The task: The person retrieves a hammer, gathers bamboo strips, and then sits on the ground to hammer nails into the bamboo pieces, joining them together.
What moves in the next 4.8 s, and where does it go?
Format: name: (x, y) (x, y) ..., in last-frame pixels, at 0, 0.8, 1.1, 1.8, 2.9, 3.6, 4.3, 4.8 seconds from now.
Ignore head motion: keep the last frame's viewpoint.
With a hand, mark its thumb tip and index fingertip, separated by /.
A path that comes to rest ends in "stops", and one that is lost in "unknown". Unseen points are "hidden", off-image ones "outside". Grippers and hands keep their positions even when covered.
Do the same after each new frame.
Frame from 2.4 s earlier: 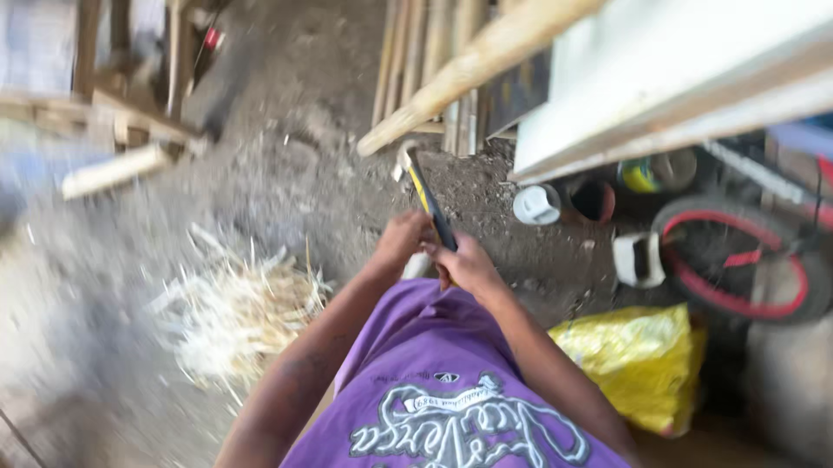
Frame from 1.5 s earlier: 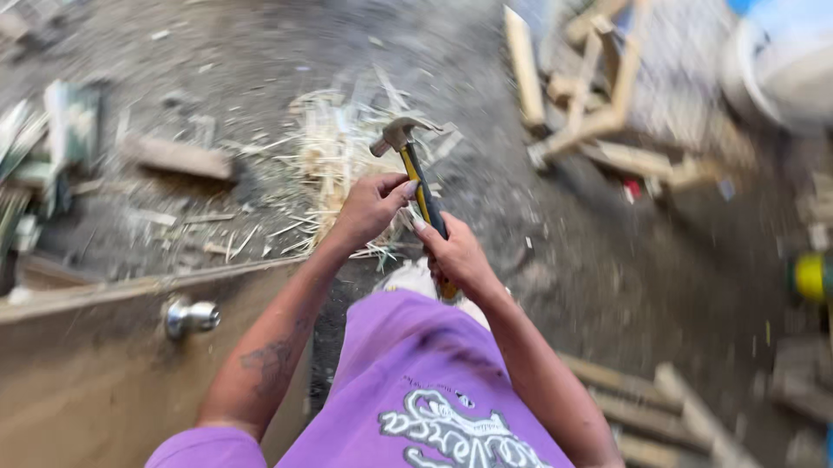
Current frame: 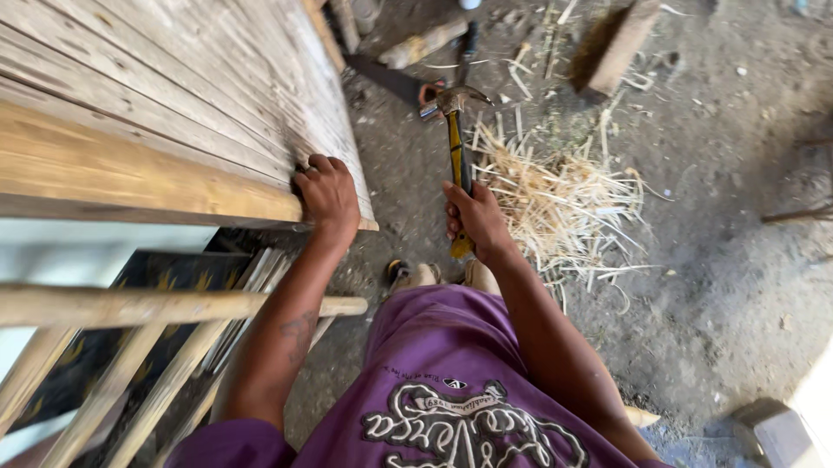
claw hammer with black and yellow handle: (458, 159) (308, 160) (375, 122) (609, 20) (643, 63) (613, 154) (568, 184) (564, 177)
pile of bamboo shavings: (553, 208) (553, 208) (553, 208) (553, 208) (553, 208) (547, 227) (455, 251) (419, 240)
left hand: (341, 176)/(324, 156) (295, 171)/(284, 164) (365, 142)/(366, 136) (585, 23)/(583, 30) (635, 56)/(634, 66) (613, 158)/(613, 164) (565, 181)/(565, 187) (560, 174)/(561, 182)
right hand: (446, 187)/(455, 198) (303, 182)/(317, 195) (367, 138)/(372, 158) (590, 28)/(583, 46) (623, 42)/(623, 60) (630, 158)/(639, 165) (518, 211)/(523, 222) (501, 217)/(505, 225)

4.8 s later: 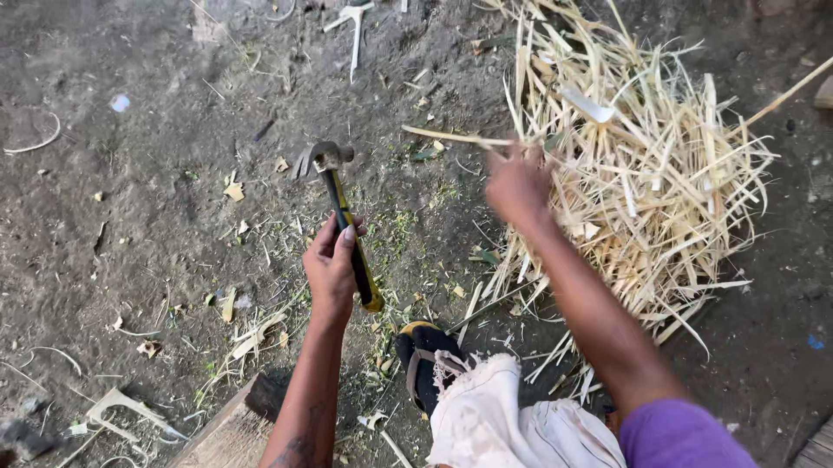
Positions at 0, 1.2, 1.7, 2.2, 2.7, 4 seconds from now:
claw hammer with black and yellow handle: (342, 218) (240, 250) (59, 348) outside outside outside
pile of bamboo shavings: (638, 182) hidden hidden hidden hidden (674, 431)
rectangular wooden block: (228, 436) outside hidden hidden hidden outside
left hand: (352, 230)/(349, 211) (108, 461)/(21, 399) outside outside outside outside
right hand: (503, 174)/(491, 156) (259, 277)/(254, 249) (99, 363)/(76, 331) outside outside outside

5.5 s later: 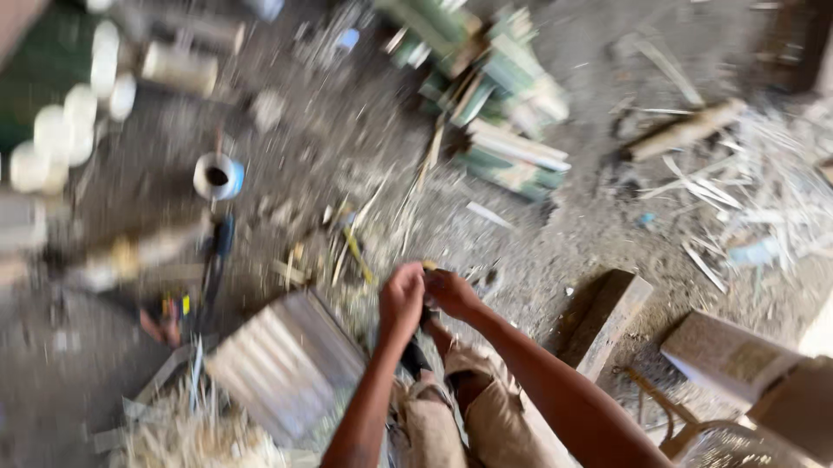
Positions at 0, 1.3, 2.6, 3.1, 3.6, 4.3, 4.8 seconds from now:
left hand: (418, 273)/(419, 265) outside outside outside outside outside outside
right hand: (415, 285)/(412, 281) outside outside outside outside outside outside

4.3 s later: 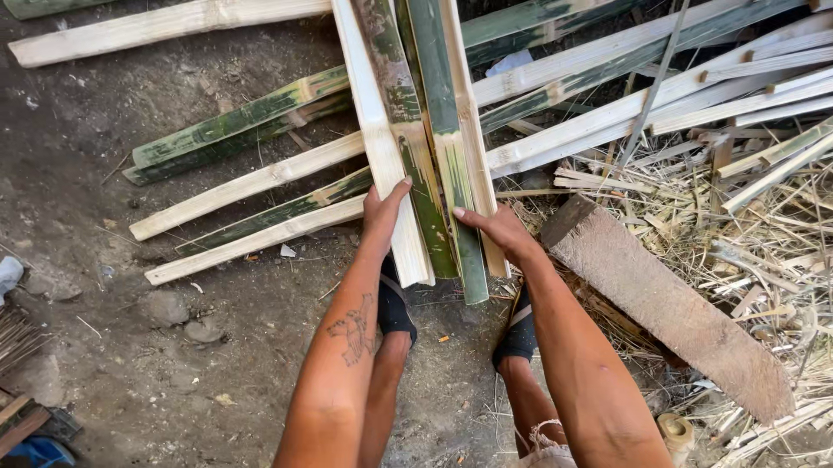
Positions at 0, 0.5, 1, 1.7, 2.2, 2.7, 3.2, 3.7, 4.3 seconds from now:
bundle of long split bamboo strips: (419, 130) (441, 152) hidden outside outside hidden outside outside outside
left hand: (410, 177)/(400, 174) (417, 200)/(425, 200) (552, 243)/(477, 228) (589, 442)/(588, 424) (489, 276)/(538, 271) outside outside outside outside
right hand: (453, 213)/(464, 209) (472, 226)/(462, 216) (581, 249)/(500, 251) outside/(604, 457) outside outside outside outside outside

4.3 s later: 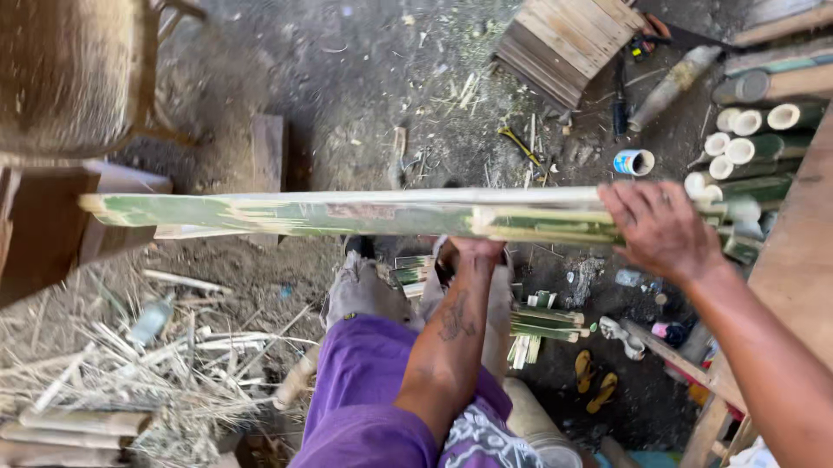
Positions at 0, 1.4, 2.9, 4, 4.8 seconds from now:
bundle of long split bamboo strips: (410, 214) outside outside stops
left hand: (433, 194)/(466, 175) outside (333, 21)/(318, 39) (332, 32)/(311, 49) (326, 31)/(302, 44)
right hand: (611, 243)/(606, 184) outside (345, 35)/(337, 7) (336, 4)/outside (349, 29)/(332, 2)

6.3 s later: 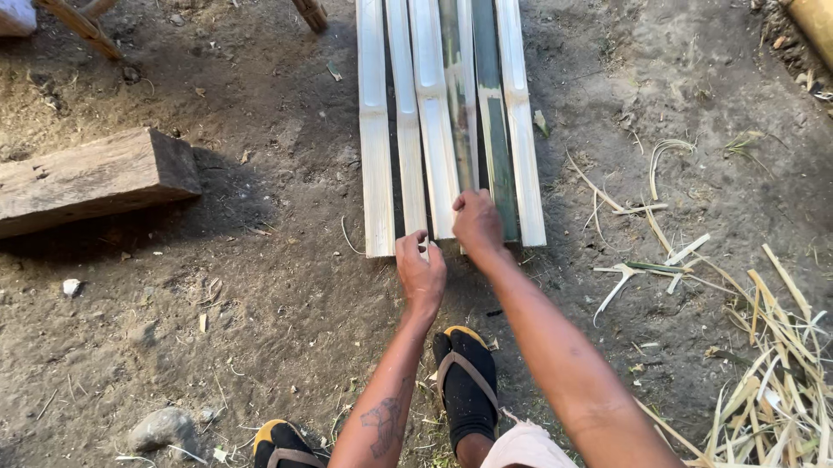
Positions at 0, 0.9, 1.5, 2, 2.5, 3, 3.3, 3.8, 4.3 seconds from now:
bundle of long split bamboo strips: (445, 117) (447, 121) (450, 119) (444, 117) (462, 115) (459, 125) (458, 117) (460, 117) (464, 113)
left hand: (433, 241)/(424, 230) (484, 229)/(479, 208) (506, 190)/(511, 212) (520, 184)/(525, 207) (536, 185)/(547, 214) (476, 237)/(463, 237) (455, 249)/(429, 225) (458, 250)/(453, 243) (456, 266)/(457, 260)
right hand: (461, 200)/(465, 185) (486, 222)/(511, 184) (526, 196)/(543, 202) (501, 183)/(524, 186) (558, 208)/(548, 223) (466, 193)/(482, 177) (458, 205)/(497, 168) (459, 233)/(493, 212) (493, 208)/(513, 198)

